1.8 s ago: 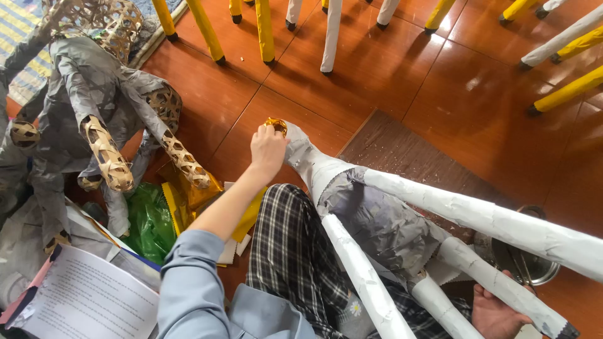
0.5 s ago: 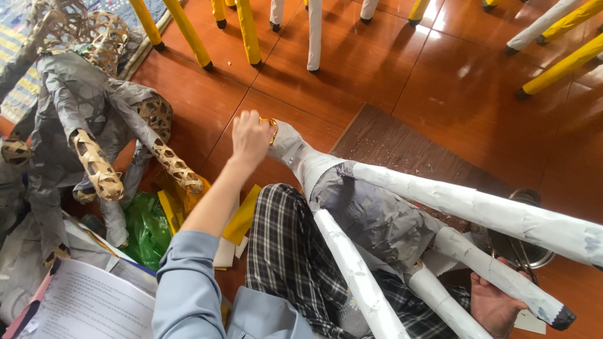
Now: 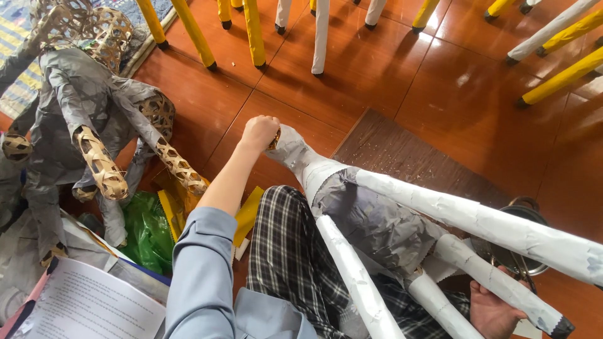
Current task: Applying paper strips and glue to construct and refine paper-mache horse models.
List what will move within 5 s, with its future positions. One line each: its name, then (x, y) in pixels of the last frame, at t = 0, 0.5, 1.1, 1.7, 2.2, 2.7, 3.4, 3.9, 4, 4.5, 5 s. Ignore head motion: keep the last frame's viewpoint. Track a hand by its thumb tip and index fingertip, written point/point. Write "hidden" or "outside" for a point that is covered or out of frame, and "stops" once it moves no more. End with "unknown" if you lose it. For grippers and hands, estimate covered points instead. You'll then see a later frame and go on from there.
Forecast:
left hand: (270, 127)/(270, 127) (273, 127)/(272, 123) (262, 130)/(250, 125) (261, 134)/(253, 134) (258, 132)/(255, 136) (262, 150)/(273, 126) (267, 149)/(267, 145) (266, 148)/(263, 148) (267, 148)/(264, 148) (276, 149)/(265, 147) (270, 148)/(270, 144)
right hand: (522, 313)/(523, 281) (521, 311)/(524, 278) (523, 307)/(524, 276) (520, 309)/(521, 275) (521, 312)/(521, 277) (522, 310)/(520, 275) (522, 311)/(519, 275) (520, 311)/(517, 275) (520, 313)/(516, 275) (518, 311)/(516, 275) (516, 310)/(511, 275)

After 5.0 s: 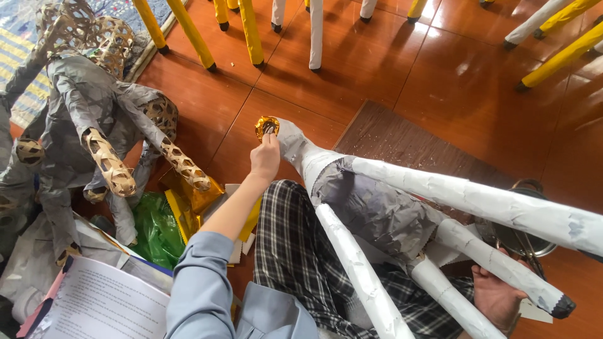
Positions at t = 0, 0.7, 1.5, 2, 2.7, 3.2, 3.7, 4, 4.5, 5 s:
left hand: (272, 144)/(272, 140) (274, 141)/(273, 139) (276, 130)/(273, 133) (268, 117)/(272, 111) (273, 117)/(271, 117) (265, 133)/(257, 121) (266, 129)/(253, 108) (263, 119)/(258, 113) (266, 137)/(269, 123) (269, 136)/(270, 122)
right hand: (522, 293)/(516, 259) (522, 291)/(519, 258) (519, 291)/(516, 257) (522, 291)/(517, 256) (522, 292)/(516, 256) (522, 292)/(518, 258) (521, 292)/(516, 257) (522, 291)/(518, 257) (515, 297)/(505, 267) (524, 296)/(521, 263)

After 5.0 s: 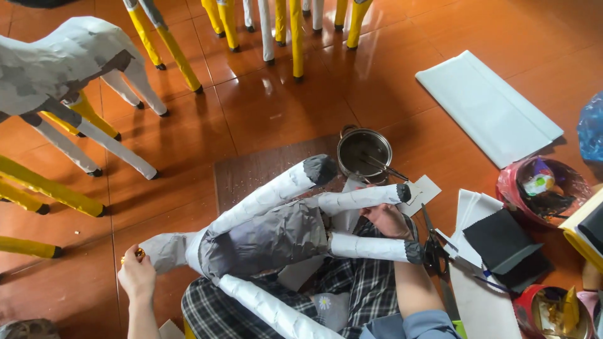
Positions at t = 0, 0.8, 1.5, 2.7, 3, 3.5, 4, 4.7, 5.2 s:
white and gray paper-mache horse with gold muzzle: (266, 240) (268, 239) (267, 240) (269, 238) (270, 238) (269, 236) (266, 224) (259, 225) (259, 223)
left hand: (145, 258)/(137, 246) (146, 257)/(140, 245) (142, 256)/(139, 247) (144, 251)/(143, 246) (144, 251)/(143, 246) (128, 254)/(117, 237) (118, 275)/(118, 271) (130, 267)/(110, 255) (254, 295)/(229, 259)
right hand: (384, 205)/(369, 187) (387, 206)/(370, 185) (386, 208)/(370, 187) (387, 198)/(367, 198) (388, 197)/(367, 199) (385, 195)/(362, 190) (371, 199)/(355, 178) (367, 203)/(351, 180) (367, 195)/(351, 177)

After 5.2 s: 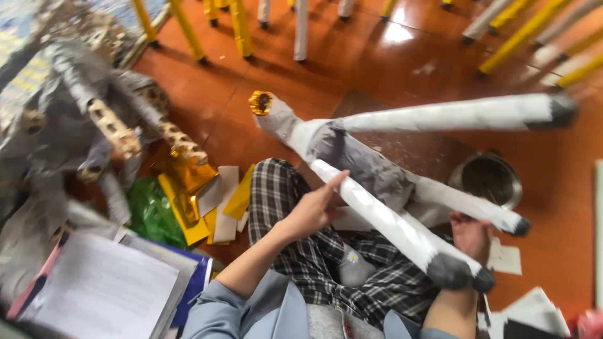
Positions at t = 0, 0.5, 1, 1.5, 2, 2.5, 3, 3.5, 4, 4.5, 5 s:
white and gray paper-mache horse with gold muzzle: (358, 169) (367, 132) (367, 85) stops
left hand: (339, 214)/(346, 173) (326, 165)/(321, 131) (324, 180)/(319, 164) (348, 198)/(348, 198) (367, 234)/(370, 227) (369, 232)/(371, 227) (369, 230)/(373, 226) (364, 231)/(368, 227) stops
right hand: (487, 223)/(479, 197) (486, 218)/(500, 198) (357, 146)/(355, 138) (455, 216)/(457, 225) (441, 212)/(449, 197) (451, 191)/(455, 179) (452, 194)/(461, 182) (464, 197)/(494, 186) (457, 223)/(487, 206) (416, 234)/(435, 222) (418, 234)/(430, 225)

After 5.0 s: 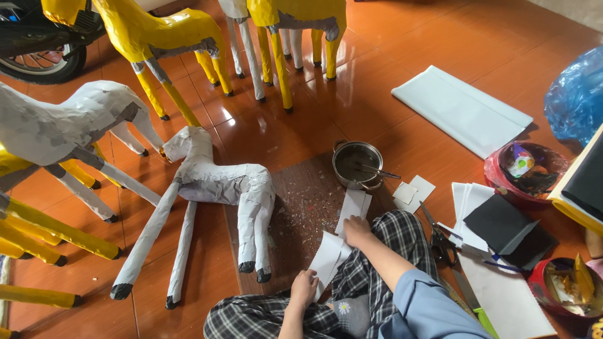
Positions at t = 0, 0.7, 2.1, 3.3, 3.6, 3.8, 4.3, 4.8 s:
white paper strip: (353, 209) (353, 209) (353, 209) (352, 209) (345, 208) (339, 205) (290, 244) (300, 254)
left hand: (317, 280)/(316, 275) (315, 280)/(314, 275) (321, 290)/(313, 277) (315, 282)/(310, 269) (314, 283)/(310, 270) (315, 282)/(310, 269) (292, 257)/(300, 256) (302, 263)/(301, 258)
right hand: (349, 242)/(350, 227) (344, 235)/(344, 229) (348, 239)/(345, 234) (343, 227)/(345, 226) (349, 213)/(348, 207) (344, 206)/(341, 195) (306, 278)/(298, 261) (377, 181)/(380, 174)

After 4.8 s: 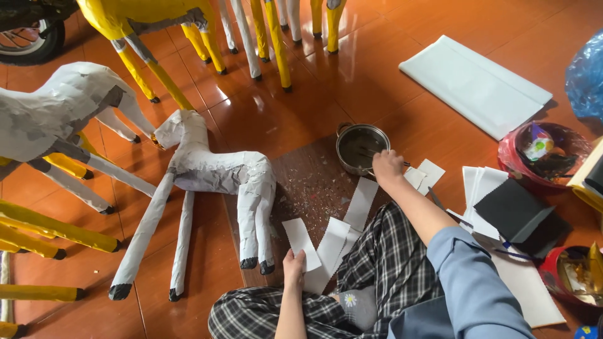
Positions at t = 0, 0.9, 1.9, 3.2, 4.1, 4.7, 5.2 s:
thin glue brush: (379, 157) (358, 172) (353, 186) (340, 275) (300, 224) (306, 227) (313, 225)
left hand: (302, 252)/(301, 247) (309, 260)/(305, 244) (306, 250)/(296, 249) (308, 254)/(309, 257) stops
right hand: (380, 167)/(383, 160) (363, 191)/(363, 181) (360, 190)/(352, 191) (358, 286)/(351, 278) (322, 242)/(310, 229) (329, 243)/(317, 236) (335, 244)/(323, 231)

